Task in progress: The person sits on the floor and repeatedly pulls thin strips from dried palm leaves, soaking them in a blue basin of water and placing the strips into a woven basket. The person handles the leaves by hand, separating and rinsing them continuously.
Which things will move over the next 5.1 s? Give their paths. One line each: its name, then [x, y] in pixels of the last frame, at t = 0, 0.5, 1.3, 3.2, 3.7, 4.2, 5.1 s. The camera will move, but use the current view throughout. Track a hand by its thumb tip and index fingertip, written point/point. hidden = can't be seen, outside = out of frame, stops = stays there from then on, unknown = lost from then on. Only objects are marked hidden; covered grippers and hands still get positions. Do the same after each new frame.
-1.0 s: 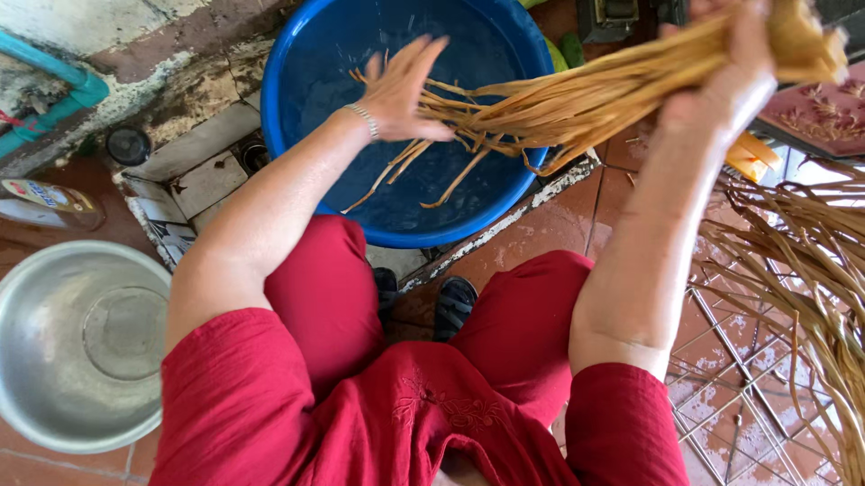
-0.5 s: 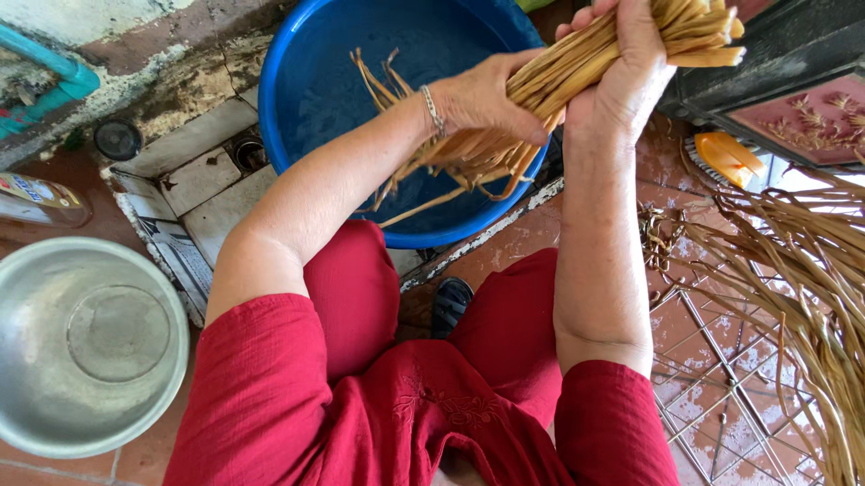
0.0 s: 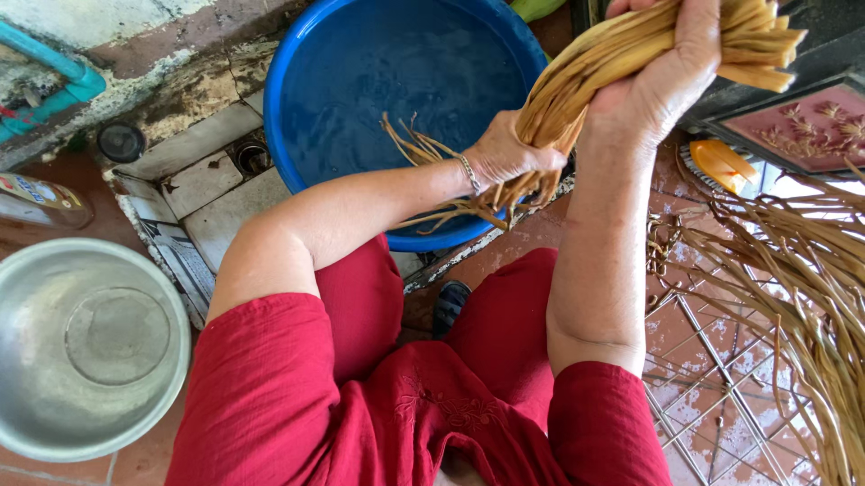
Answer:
bundle of dried palm leaf strips: [561, 97] [573, 98] [521, 69] [566, 116] [590, 117] [552, 126] [623, 195]
left hand: [562, 164]/[563, 137] [507, 164]/[528, 134] [392, 62]/[395, 45] [415, 153]/[401, 143] [426, 146]/[419, 135] [519, 168]/[559, 40] [453, 169]/[452, 152]
right hand: outside [812, 8]/[785, 17] [694, 12]/[692, 18] [780, 67]/[769, 83] [822, 77]/[798, 107] [659, 39]/[641, 52] [794, 212]/[806, 189]

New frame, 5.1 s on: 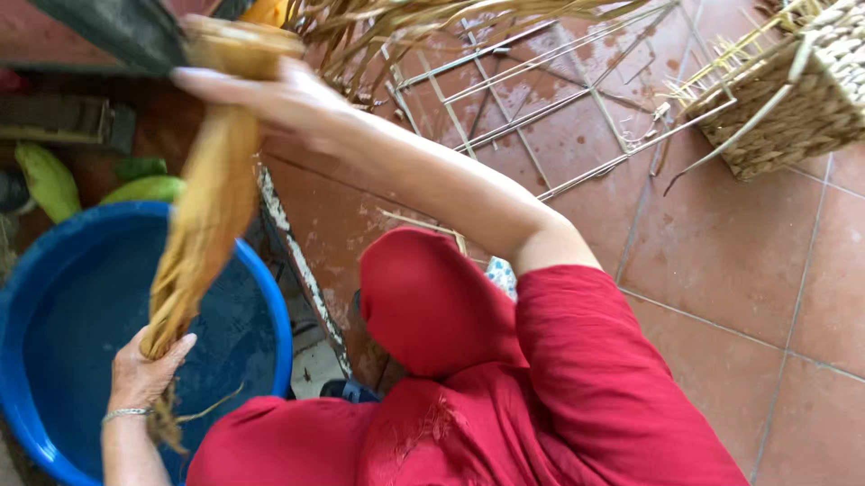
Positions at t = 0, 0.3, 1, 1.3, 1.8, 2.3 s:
bundle of dried palm leaf strips: [210, 209] [374, 96] [535, 15] [530, 36] [563, 46] [563, 46]
left hand: [197, 339]/[182, 332] [261, 201]/[226, 150] [390, 112]/[389, 86] [341, 145]/[340, 129] [353, 208]/[353, 202] [407, 178]/[394, 140]
right hand: [197, 85]/[194, 36] [522, 5]/[512, 8] [654, 2]/[659, 26] [655, 23]/[667, 24] [571, 187]/[575, 165] [484, 196]/[510, 183]

